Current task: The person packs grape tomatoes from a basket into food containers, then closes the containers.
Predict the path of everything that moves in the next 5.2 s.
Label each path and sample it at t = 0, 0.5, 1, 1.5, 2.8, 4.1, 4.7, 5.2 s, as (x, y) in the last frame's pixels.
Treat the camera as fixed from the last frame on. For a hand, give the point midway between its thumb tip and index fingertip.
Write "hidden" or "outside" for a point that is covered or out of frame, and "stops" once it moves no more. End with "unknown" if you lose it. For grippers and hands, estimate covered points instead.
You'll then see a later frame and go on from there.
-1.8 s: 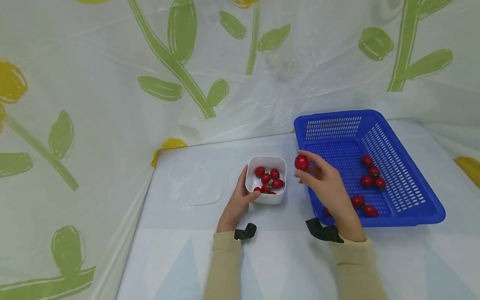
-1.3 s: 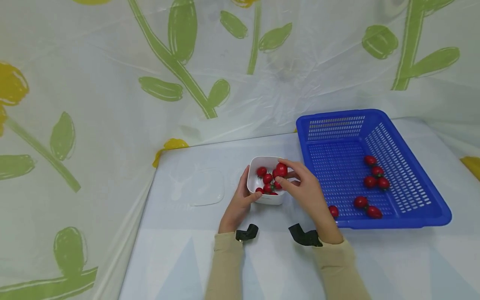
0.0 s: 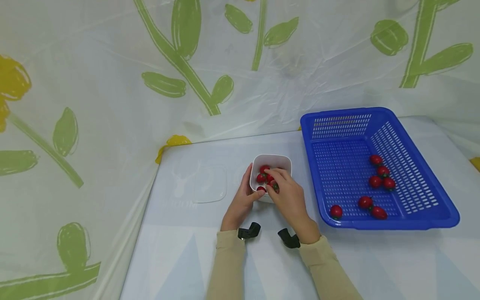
red grape tomato: (377, 160) (377, 160) (377, 160) (377, 160) (377, 160) (374, 158) (368, 158) (363, 154)
right hand: (265, 179) (265, 179) (271, 177) (279, 174) (364, 146) (374, 161) (362, 163) (357, 154)

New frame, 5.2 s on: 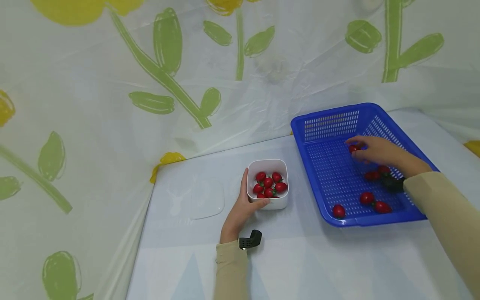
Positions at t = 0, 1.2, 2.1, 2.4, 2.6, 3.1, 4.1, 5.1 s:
red grape tomato: (355, 149) (322, 150) (279, 155) (269, 162) (268, 165) (271, 168) (279, 174) (279, 174)
right hand: (349, 151) (316, 151) (277, 155) (266, 162) (264, 166) (268, 168) (264, 165) (271, 167)

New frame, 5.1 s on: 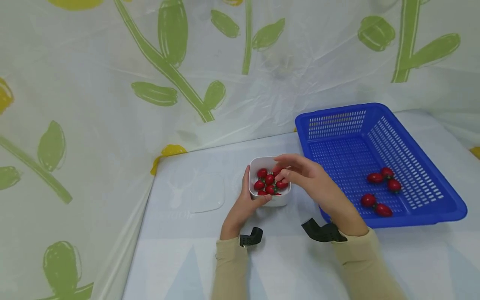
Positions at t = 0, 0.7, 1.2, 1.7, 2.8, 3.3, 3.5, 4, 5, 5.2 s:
red grape tomato: (375, 178) (375, 178) (375, 178) (375, 178) (374, 177) (367, 167) (357, 164) (343, 158) (304, 161) (298, 160)
right hand: (278, 167) (309, 169) (351, 179) (372, 177) (367, 183) (362, 172) (352, 167) (338, 160) (300, 158) (296, 157)

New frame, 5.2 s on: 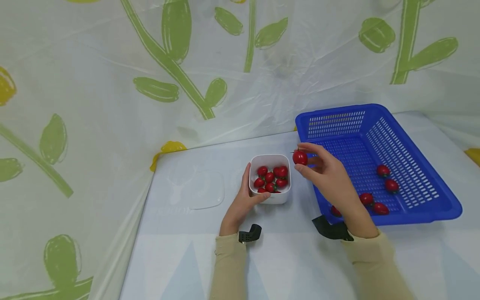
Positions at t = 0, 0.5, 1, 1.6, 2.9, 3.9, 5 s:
red grape tomato: (300, 157) (292, 160) (285, 162) (273, 170) (273, 179) (275, 184) (279, 187)
right hand: (297, 155) (287, 158) (279, 160) (268, 169) (269, 179) (272, 182) (262, 178)

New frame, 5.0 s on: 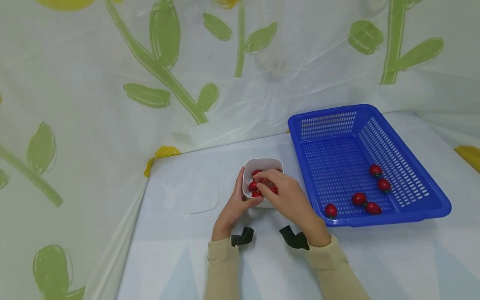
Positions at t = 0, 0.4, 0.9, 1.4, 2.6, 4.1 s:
right hand: (255, 183) (262, 175) (267, 177) (281, 175) (365, 170) (366, 169)

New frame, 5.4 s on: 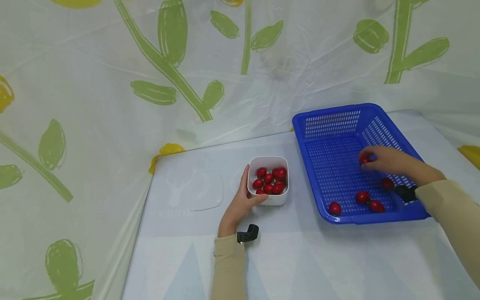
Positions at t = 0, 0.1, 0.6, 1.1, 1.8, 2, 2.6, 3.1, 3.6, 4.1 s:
red grape tomato: (365, 159) (364, 158) (358, 154) (340, 156) (309, 162) (299, 162) (284, 164) (266, 172) stops
right hand: (360, 164) (359, 162) (355, 158) (336, 158) (306, 161) (297, 161) (281, 163) (264, 173) stops

